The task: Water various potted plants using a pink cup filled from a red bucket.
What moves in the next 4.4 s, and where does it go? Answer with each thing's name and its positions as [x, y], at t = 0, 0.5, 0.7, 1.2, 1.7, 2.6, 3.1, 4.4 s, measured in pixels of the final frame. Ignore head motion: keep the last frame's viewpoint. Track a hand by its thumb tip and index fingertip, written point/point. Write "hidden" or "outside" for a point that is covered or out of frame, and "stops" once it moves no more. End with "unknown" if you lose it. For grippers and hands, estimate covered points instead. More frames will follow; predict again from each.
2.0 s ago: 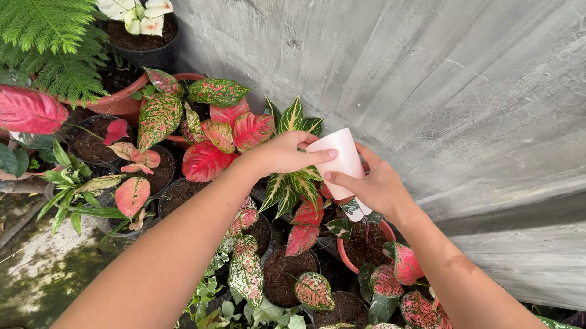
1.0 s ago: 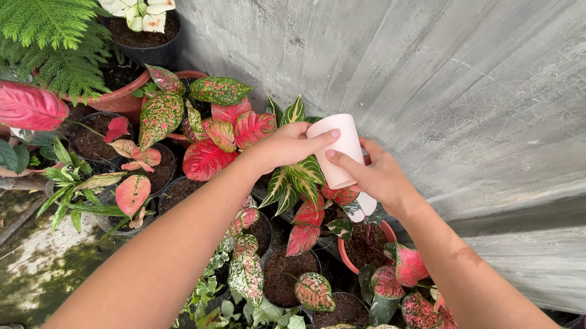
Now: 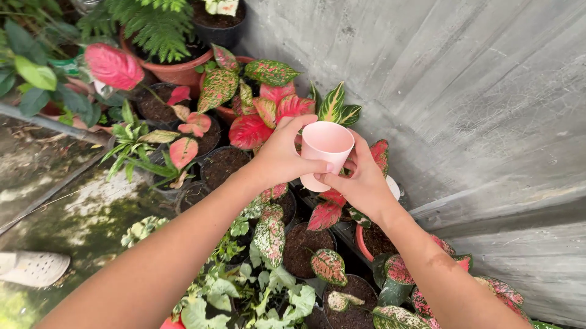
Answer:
pink plastic cup: [324, 154] [249, 200] [221, 235] outside outside outside outside outside
left hand: [326, 170]/[313, 117] [252, 228]/[234, 171] [225, 263]/[205, 207] outside outside outside outside outside
right hand: [318, 177]/[340, 130] [247, 234]/[265, 175] [222, 268]/[235, 208] outside outside outside outside outside

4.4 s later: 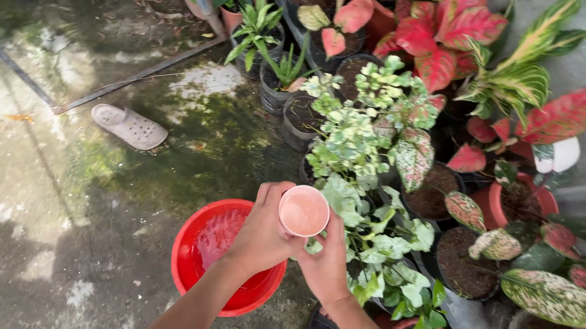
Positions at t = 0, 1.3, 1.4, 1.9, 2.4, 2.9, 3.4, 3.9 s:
pink plastic cup: [303, 213] [475, 111] [480, 98] [492, 17] [474, 15] [470, 14] [467, 6] outside
left hand: [301, 236]/[292, 187] [493, 127]/[474, 82] [497, 113]/[477, 70] [495, 26]/outside [487, 3]/[460, 13] outside/[448, 9] outside/[446, 1] outside
right hand: [291, 240]/[317, 205] [449, 143]/[479, 109] [454, 129]/[482, 97] [474, 37]/[507, 13] [467, 25]/[485, 14] [465, 21]/[483, 7] [462, 15]/outside [464, 12]/outside

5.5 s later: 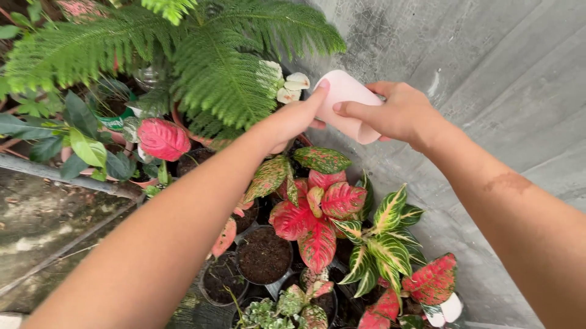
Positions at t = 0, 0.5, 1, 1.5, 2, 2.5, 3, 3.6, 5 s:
pink plastic cup: [350, 106] [337, 105] [350, 155] [369, 237] [355, 323] outside outside outside outside
left hand: [327, 84]/[334, 107] [331, 85]/[311, 85] [358, 162]/[334, 113] [380, 263]/[365, 198] outside/[340, 278] outside outside outside outside
right hand: [341, 109]/[367, 96] [334, 121]/[354, 95] [349, 169]/[367, 138] [365, 263]/[389, 212] outside/[374, 304] outside outside outside outside

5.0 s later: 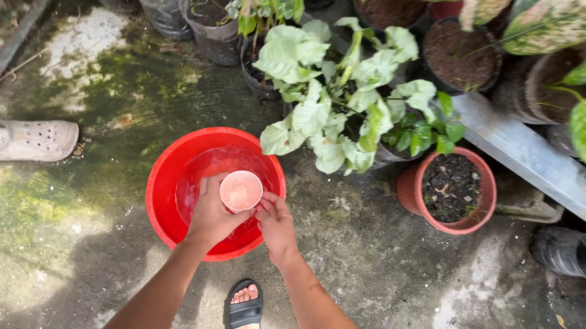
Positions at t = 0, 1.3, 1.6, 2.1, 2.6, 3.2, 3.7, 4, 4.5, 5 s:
pink plastic cup: [241, 193] outside outside outside outside outside outside outside outside outside
left hand: [249, 211]/[229, 175] outside outside outside outside outside outside outside outside outside
right hand: [260, 215]/[261, 195] [541, 326]/outside outside outside outside outside outside outside outside outside

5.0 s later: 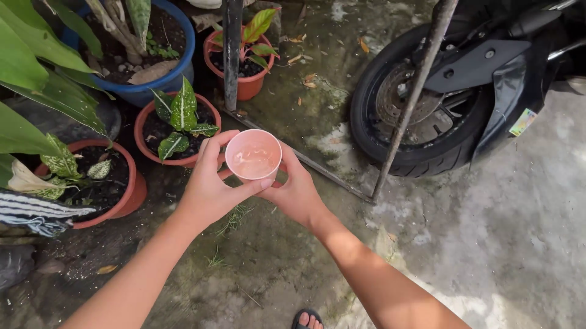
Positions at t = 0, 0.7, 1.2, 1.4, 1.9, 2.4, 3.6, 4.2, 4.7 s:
pink plastic cup: [254, 158] [220, 148] [210, 138] [210, 127] [207, 119] [210, 117] [204, 117] [208, 110] [195, 112]
left hand: [266, 185]/[239, 135] [225, 160]/[207, 130] [203, 133]/[192, 114] [199, 118]/[191, 105] [193, 107]/[200, 105] [195, 107]/[204, 108] [190, 108]/[199, 104] [191, 100]/[201, 99] [196, 118]/[176, 86]
right hand: [251, 189]/[267, 141] [221, 168]/[226, 133] [202, 148]/[210, 121] [199, 136]/[208, 111] [191, 130]/[208, 110] [196, 124]/[219, 98] [188, 128]/[204, 103] [189, 117]/[208, 105] [194, 127]/[207, 91]

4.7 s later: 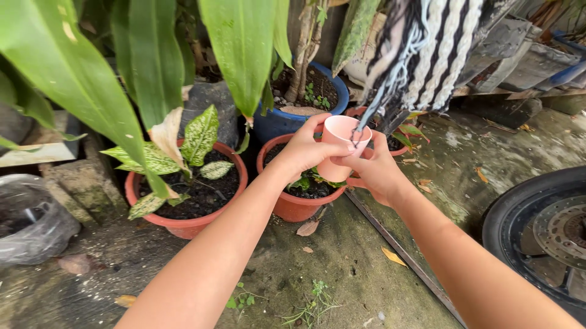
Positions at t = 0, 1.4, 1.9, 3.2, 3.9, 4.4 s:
pink plastic cup: [342, 147] [223, 159] [217, 142] [346, 202] [516, 223] outside
left hand: [349, 150]/[332, 116] [198, 175]/[208, 160] [197, 157]/[203, 152] [347, 216]/[337, 179] [520, 244]/[487, 197] outside
right hand: [338, 160]/[360, 134] [198, 173]/[221, 134] [189, 156]/[210, 115] [353, 210]/[357, 184] [542, 232]/[531, 203] outside

